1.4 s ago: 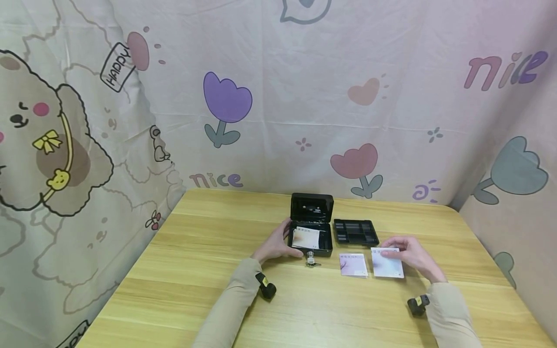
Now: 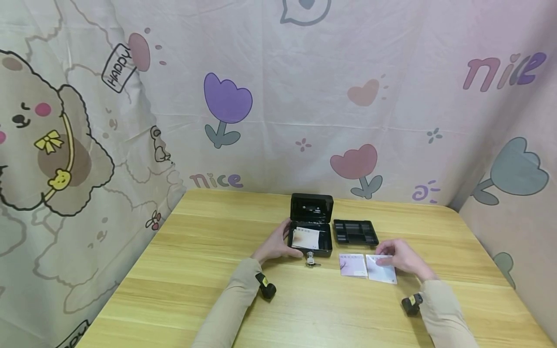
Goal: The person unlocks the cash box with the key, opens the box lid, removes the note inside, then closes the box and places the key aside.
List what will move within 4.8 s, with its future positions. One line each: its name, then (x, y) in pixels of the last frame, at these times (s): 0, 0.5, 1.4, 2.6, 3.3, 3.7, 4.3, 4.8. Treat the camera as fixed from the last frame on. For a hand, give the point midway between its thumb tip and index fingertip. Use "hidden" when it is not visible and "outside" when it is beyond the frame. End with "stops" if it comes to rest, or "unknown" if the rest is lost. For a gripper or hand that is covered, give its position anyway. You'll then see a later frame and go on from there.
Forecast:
right hand: (373, 264) (373, 264) (374, 261) (335, 236) (308, 229) (299, 230) (298, 233) (298, 236)

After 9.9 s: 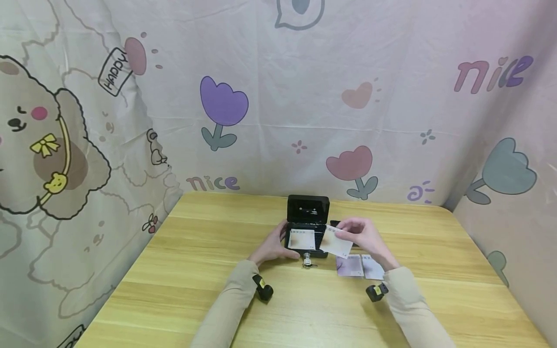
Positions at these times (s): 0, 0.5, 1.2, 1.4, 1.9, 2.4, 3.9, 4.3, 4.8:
orange-brown folded banknote: (337, 242) (361, 246) (386, 251) (392, 253) (402, 258) (407, 261) (406, 266) stops
right hand: (332, 234) (356, 237) (381, 241) (387, 243) (396, 247) (399, 251) (399, 257) stops

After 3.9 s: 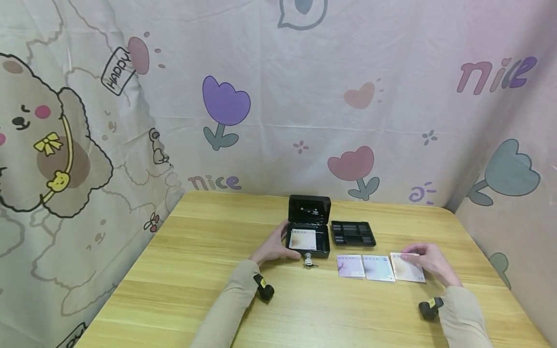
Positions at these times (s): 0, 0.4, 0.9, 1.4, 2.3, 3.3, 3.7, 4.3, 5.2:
right hand: (400, 258) (398, 260) (397, 261) (397, 260) (397, 258) (380, 246) (363, 245) (339, 246) (313, 240)

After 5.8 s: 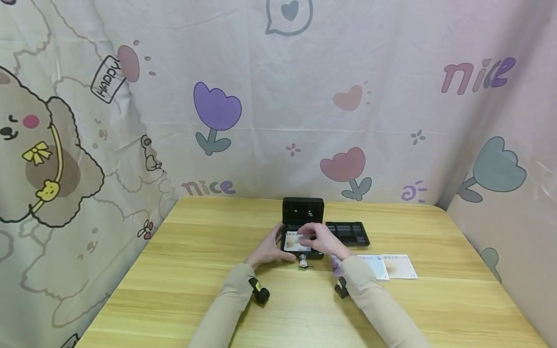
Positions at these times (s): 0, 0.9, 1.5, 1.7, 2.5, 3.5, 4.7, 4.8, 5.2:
orange-brown folded banknote: (298, 241) (297, 241) (296, 242) (296, 242) (297, 242) (299, 242) (313, 237) (316, 238) (331, 241)
right hand: (294, 241) (292, 242) (291, 242) (291, 242) (291, 242) (291, 236) (306, 228) (308, 228) (324, 231)

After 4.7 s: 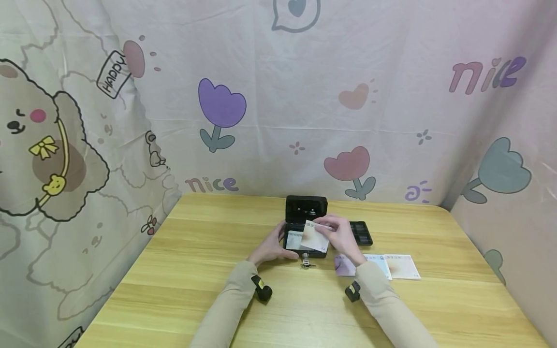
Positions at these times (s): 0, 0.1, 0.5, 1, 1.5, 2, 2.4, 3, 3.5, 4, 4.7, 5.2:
orange-brown folded banknote: (316, 236) (319, 237) (334, 240) (356, 246) (380, 249) (396, 253) (409, 254) (422, 254) (431, 256) (436, 262) (432, 265) (431, 267)
right hand: (309, 226) (311, 227) (327, 230) (348, 237) (373, 238) (391, 242) (404, 243) (417, 243) (425, 246) (429, 252) (424, 256) (423, 258)

